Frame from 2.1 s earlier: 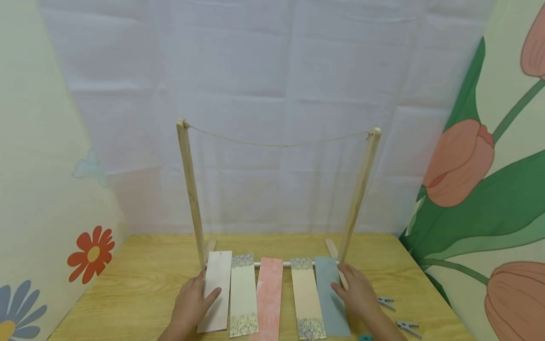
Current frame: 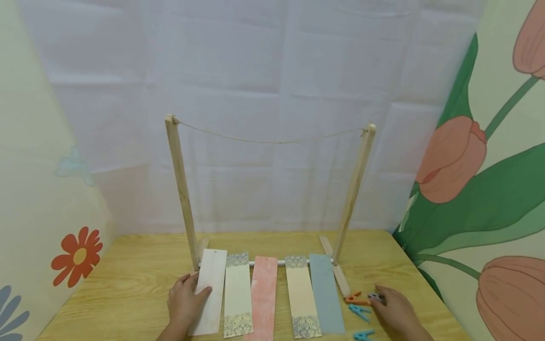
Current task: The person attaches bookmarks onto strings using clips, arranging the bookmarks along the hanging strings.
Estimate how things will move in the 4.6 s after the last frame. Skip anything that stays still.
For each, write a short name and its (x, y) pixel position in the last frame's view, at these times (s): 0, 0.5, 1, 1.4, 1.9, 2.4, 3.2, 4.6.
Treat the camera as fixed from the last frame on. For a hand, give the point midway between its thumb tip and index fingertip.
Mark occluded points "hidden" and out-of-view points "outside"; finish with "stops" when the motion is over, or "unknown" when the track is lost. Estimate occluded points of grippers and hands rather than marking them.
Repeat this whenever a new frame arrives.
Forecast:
plain white bookmark: (209, 292) (209, 291) (207, 290) (208, 287) (208, 279) (212, 270) (214, 254) (219, 199)
gray clip: (376, 298) (377, 298) (378, 300) (381, 287) (374, 266) (359, 249) (331, 222) (279, 170)
left hand: (193, 281) (191, 280) (188, 278) (191, 274) (191, 266) (192, 260) (195, 244) (195, 193)
right hand: (361, 293) (365, 297) (371, 302) (373, 288) (366, 262) (354, 242) (326, 222) (278, 165)

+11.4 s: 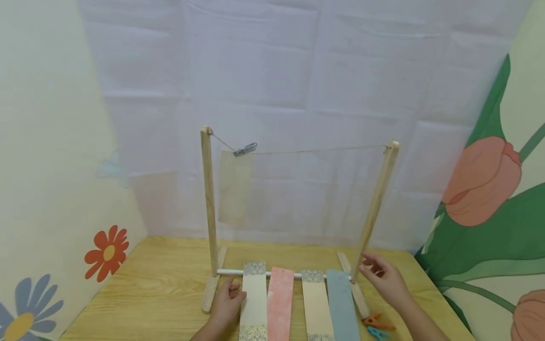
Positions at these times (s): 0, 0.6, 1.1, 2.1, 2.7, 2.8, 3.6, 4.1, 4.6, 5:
cream bookmark with patterned ends: (255, 303) (255, 303) (255, 303) (251, 304) (248, 301) (248, 299) (252, 279) (255, 263) (259, 244) (264, 228)
orange clip: (377, 323) (377, 323) (377, 323) (377, 320) (379, 318) (380, 317) (373, 291) (358, 265) (340, 234) (329, 209)
left hand: (229, 285) (234, 285) (233, 286) (233, 286) (229, 284) (229, 283) (235, 261) (237, 246) (241, 230) (243, 214)
right hand: (352, 259) (372, 285) (373, 307) (368, 319) (369, 317) (369, 315) (365, 287) (348, 261) (332, 231) (322, 206)

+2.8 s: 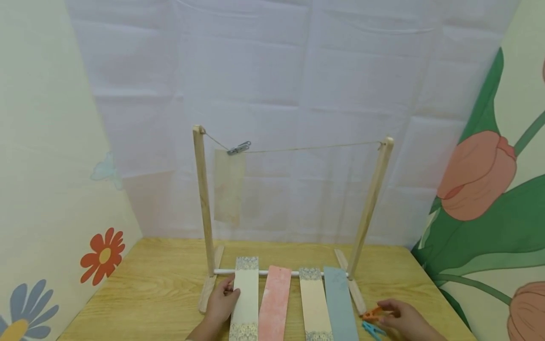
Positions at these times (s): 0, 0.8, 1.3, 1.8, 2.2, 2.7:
cream bookmark with patterned ends: (245, 298) (250, 279) (252, 262) (256, 244) (260, 228) (261, 214)
orange clip: (377, 314) (369, 287) (354, 262) (336, 232) (324, 207) (306, 180)
left hand: (226, 283) (232, 261) (233, 246) (237, 229) (239, 214) (240, 203)
right hand: (367, 312) (362, 284) (345, 259) (328, 228) (318, 204) (300, 177)

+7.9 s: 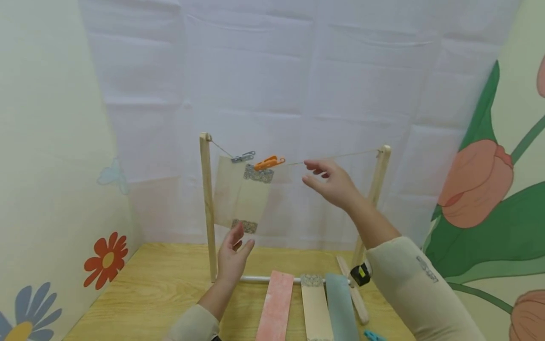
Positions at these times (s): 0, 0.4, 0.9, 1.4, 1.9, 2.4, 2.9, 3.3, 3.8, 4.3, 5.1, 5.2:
light blue clip: (373, 336) (373, 336) (373, 336) (373, 336) (373, 336) (373, 336) (373, 336) (373, 336) (376, 336) (378, 327) (381, 314) (379, 306)
left hand: (238, 231) (244, 246) (251, 258) (254, 272) (255, 286) (257, 292) (258, 294) (260, 296) (261, 297) (258, 296) (257, 292) (257, 290)
right hand: (295, 171) (308, 192) (323, 218) (338, 239) (350, 264) (359, 287) (366, 310) (365, 327) (366, 336) unknown

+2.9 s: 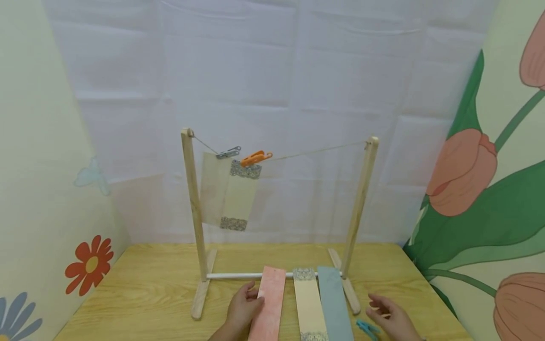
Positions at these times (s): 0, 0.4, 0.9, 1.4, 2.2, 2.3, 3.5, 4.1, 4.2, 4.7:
pink bookmark: (268, 305) (270, 304) (268, 304) (267, 303) (265, 301) (265, 299) (272, 243) (276, 227) (277, 223) (275, 209)
light blue clip: (367, 329) (367, 329) (367, 327) (369, 319) (371, 306) (369, 298) (340, 225) (327, 194) (324, 189) (306, 164)
left hand: (250, 291) (252, 293) (252, 294) (250, 293) (249, 290) (249, 287) (253, 231) (256, 215) (256, 212) (254, 200)
right hand: (357, 302) (356, 318) (358, 327) unknown

